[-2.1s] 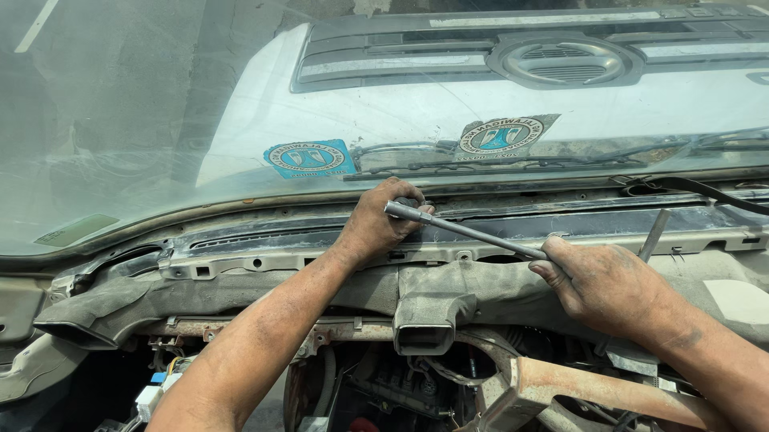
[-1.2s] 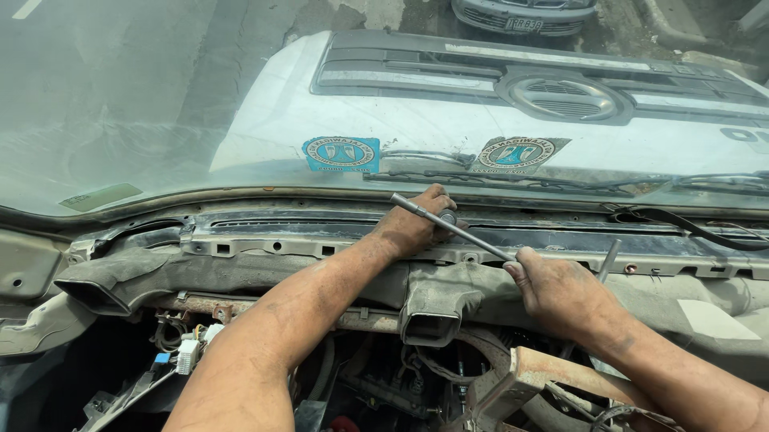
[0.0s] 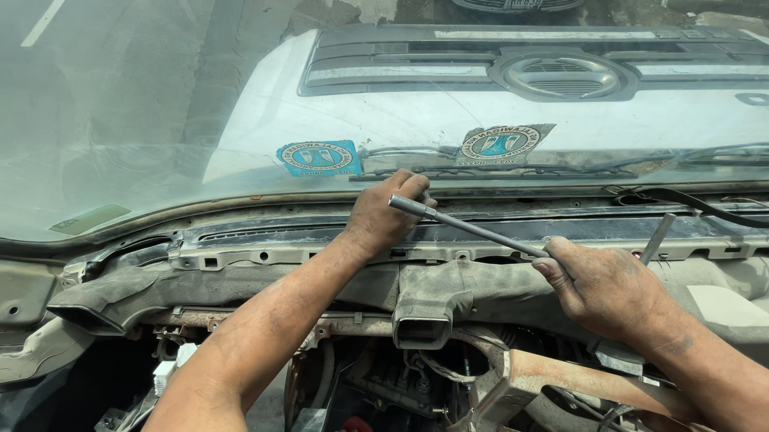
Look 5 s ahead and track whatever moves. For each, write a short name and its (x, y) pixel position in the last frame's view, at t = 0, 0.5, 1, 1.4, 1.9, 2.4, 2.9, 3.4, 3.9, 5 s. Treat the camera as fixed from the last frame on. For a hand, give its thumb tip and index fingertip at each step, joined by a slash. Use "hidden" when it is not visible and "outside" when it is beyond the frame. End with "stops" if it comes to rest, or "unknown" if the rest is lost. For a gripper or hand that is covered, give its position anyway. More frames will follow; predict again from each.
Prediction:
metal T-handle socket wrench: (505, 241) (511, 237) (510, 236) (509, 238) (507, 239) (518, 234) stops
black screwdriver with metal cap: (425, 202) hidden hidden hidden hidden hidden hidden hidden (406, 204) (415, 212)
left hand: (432, 200)/(421, 189) (411, 205)/(397, 214) (400, 211)/(382, 216) (393, 207)/(377, 206) (429, 219)/(421, 214) (406, 211)/(390, 217) (402, 213)/(383, 220) (407, 221)/(407, 218) (428, 211)/(420, 196) (434, 219)/(428, 206)

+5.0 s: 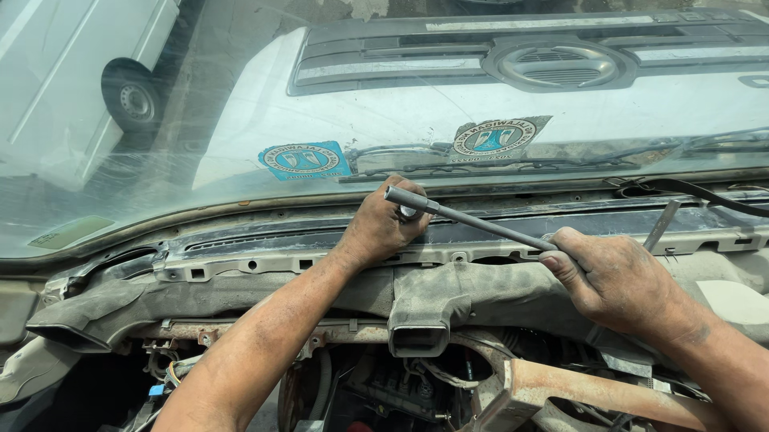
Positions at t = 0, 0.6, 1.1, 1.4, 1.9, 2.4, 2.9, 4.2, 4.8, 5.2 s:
metal T-handle socket wrench: (514, 235) (499, 254) (475, 255) (471, 252) (496, 239) (496, 240) (495, 240) (493, 245) (486, 247) (487, 248)
black screwdriver with metal cap: (407, 212) (421, 222) (427, 225) (427, 224) (409, 201) (414, 218) (415, 222) (430, 216) (457, 182) (467, 181)
left hand: (427, 218)/(420, 206) (436, 233)/(429, 208) (426, 248)/(432, 205) (424, 240)/(430, 206) (432, 217)/(423, 200) (432, 226)/(429, 204) (430, 226)/(430, 206) (424, 230)/(433, 202) (456, 198)/(440, 192) (462, 205)/(456, 197)
right hand: (540, 259)/(557, 263) (532, 275)/(546, 271) (504, 280)/(528, 281) (501, 273)/(523, 273) (524, 262)/(544, 263) (521, 262)/(545, 265) (520, 265)/(542, 265) (524, 265)/(544, 267) (517, 268)/(537, 266) (517, 269)/(535, 267)

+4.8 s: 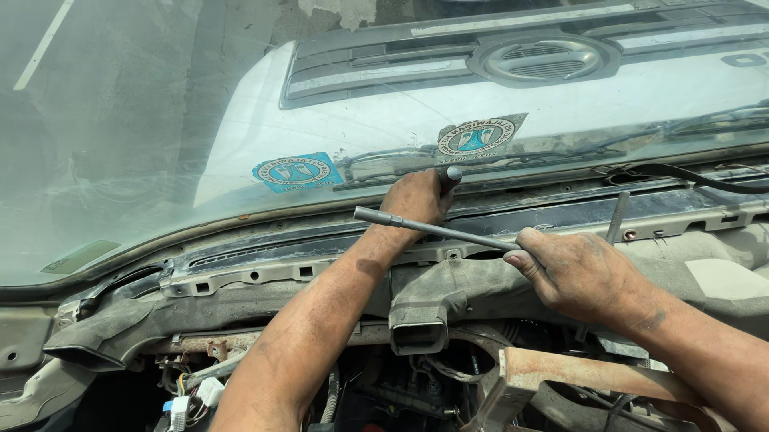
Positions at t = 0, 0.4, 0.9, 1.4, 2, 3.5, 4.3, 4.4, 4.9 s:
metal T-handle socket wrench: (478, 239) (479, 240) (500, 223) (493, 229) (493, 234) (490, 236) stops
black screwdriver with metal cap: (449, 178) (458, 176) (395, 188) (395, 179) (421, 197) (396, 210) (415, 209) (415, 190) (440, 167)
left hand: (450, 193)/(434, 188) (455, 200)/(449, 192) (419, 204)/(417, 193) (417, 190)/(416, 190) (437, 209)/(435, 204) (421, 221)/(405, 205) (428, 215)/(420, 202) (429, 198)/(417, 188) (450, 187)/(427, 178)
right hand: (509, 257)/(529, 254) (509, 258)/(528, 255) (525, 243)/(548, 239) (519, 248)/(534, 240) (517, 251)/(535, 244) (516, 254)/(533, 247) (514, 255)/(543, 250) stops

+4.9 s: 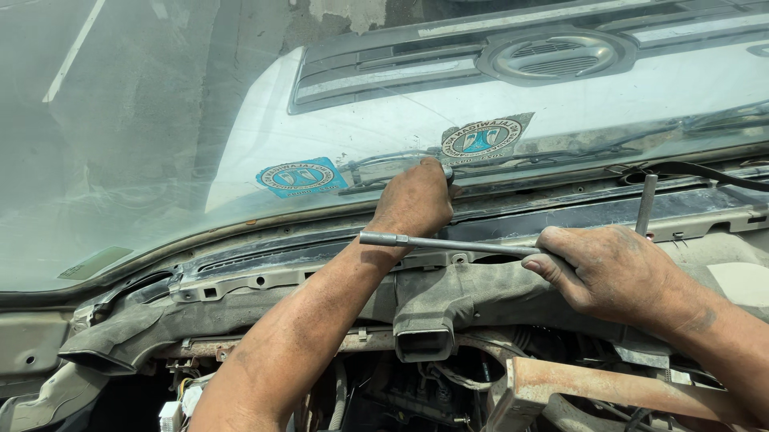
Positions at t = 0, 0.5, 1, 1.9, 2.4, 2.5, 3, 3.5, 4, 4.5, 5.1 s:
metal T-handle socket wrench: (495, 248) (492, 249) (492, 249) (497, 245) (500, 234) (500, 236) (502, 236) (497, 241) (492, 239) (475, 255) (471, 263)
black screwdriver with metal cap: (446, 174) (411, 216) (427, 232) (440, 178) (411, 236) (414, 235) (419, 236) (419, 224) (422, 240) (437, 242) (440, 234)
left hand: (456, 194)/(433, 185) (426, 222)/(411, 202) (441, 244)/(428, 219) (458, 192)/(441, 168) (428, 244)/(427, 210) (433, 247)/(427, 216) (418, 246)/(439, 214) (437, 240)/(434, 210) (432, 247)/(438, 219) (436, 249)/(443, 223) (435, 245)/(441, 217)
right hand: (524, 266)/(555, 259) (528, 269)/(555, 264) (523, 269)/(550, 262) (526, 265)/(554, 258) (533, 257)/(556, 257) (532, 258)/(556, 251) (532, 255)/(556, 253) (531, 265)/(561, 266) (526, 262)/(556, 264) (504, 266)/(524, 262) (505, 278)/(525, 278)

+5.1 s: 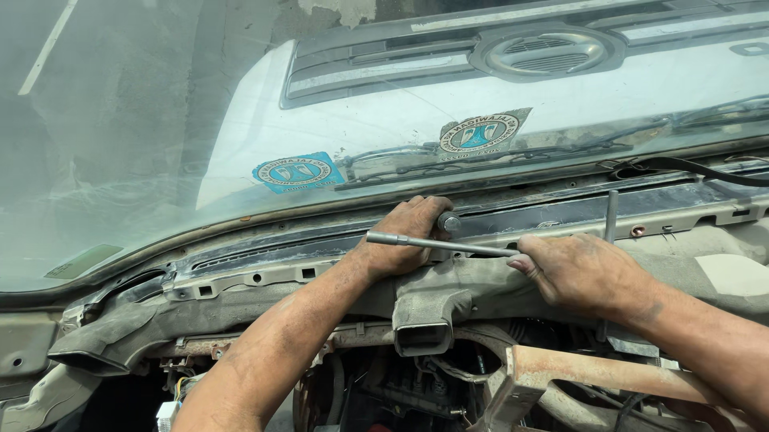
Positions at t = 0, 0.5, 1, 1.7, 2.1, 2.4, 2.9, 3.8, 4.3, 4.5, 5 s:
metal T-handle socket wrench: (481, 250) (494, 234) (501, 227) (503, 214) (502, 216) (497, 219) (484, 234) (495, 228) stops
black screwdriver with metal cap: (448, 222) (446, 217) (464, 210) (430, 195) (434, 196) (443, 207) (460, 222) (427, 197) (431, 201) (436, 204) (421, 228)
left hand: (444, 233)/(449, 206) (434, 228)/(449, 201) (467, 218)/(465, 197) (448, 207)/(445, 191) (446, 212)/(445, 195) (448, 224)/(451, 206) (454, 234)/(461, 212) (446, 204)/(442, 196) (447, 209)/(443, 203) (449, 215)/(443, 205) (437, 231)/(442, 217)
right hand: (514, 263)/(534, 263) (529, 246)/(557, 248) (536, 240)/(559, 242) (538, 231)/(561, 238) (536, 232)/(558, 238) (539, 235)/(555, 239) (520, 244)/(538, 244) (535, 240)/(556, 249) (526, 241)/(547, 255) (526, 242)/(546, 254) (533, 239)/(551, 251)

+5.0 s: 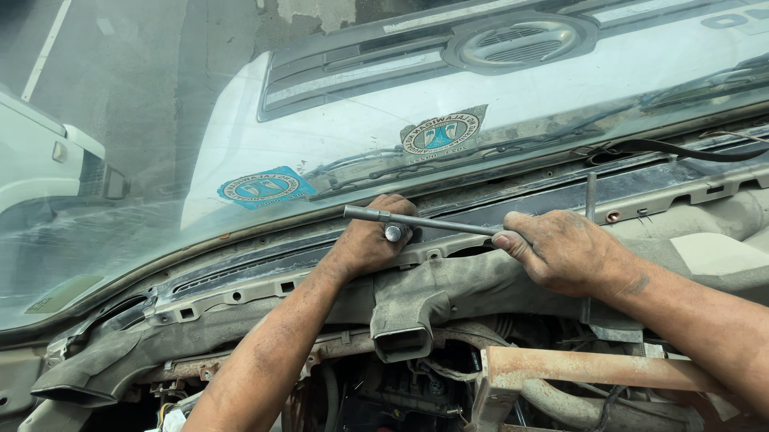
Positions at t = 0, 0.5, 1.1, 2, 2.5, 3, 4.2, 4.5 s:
metal T-handle socket wrench: (463, 228) (461, 228) (458, 230) (454, 237) (451, 278) (452, 274) (450, 266) (455, 245)
left hand: (411, 234)/(415, 220) (409, 236)/(411, 229) (404, 237)/(410, 232) (405, 234)/(410, 236) (412, 241)/(417, 232) (416, 241)/(424, 230) (411, 236)/(419, 227) (407, 228)/(414, 224)
right hand: (500, 236)/(521, 245) (498, 240)/(516, 239) (494, 242)/(513, 242) (493, 247)/(509, 245) (482, 279)/(497, 270) (478, 279)/(500, 271) (486, 273)/(507, 267) (484, 257)/(509, 265)

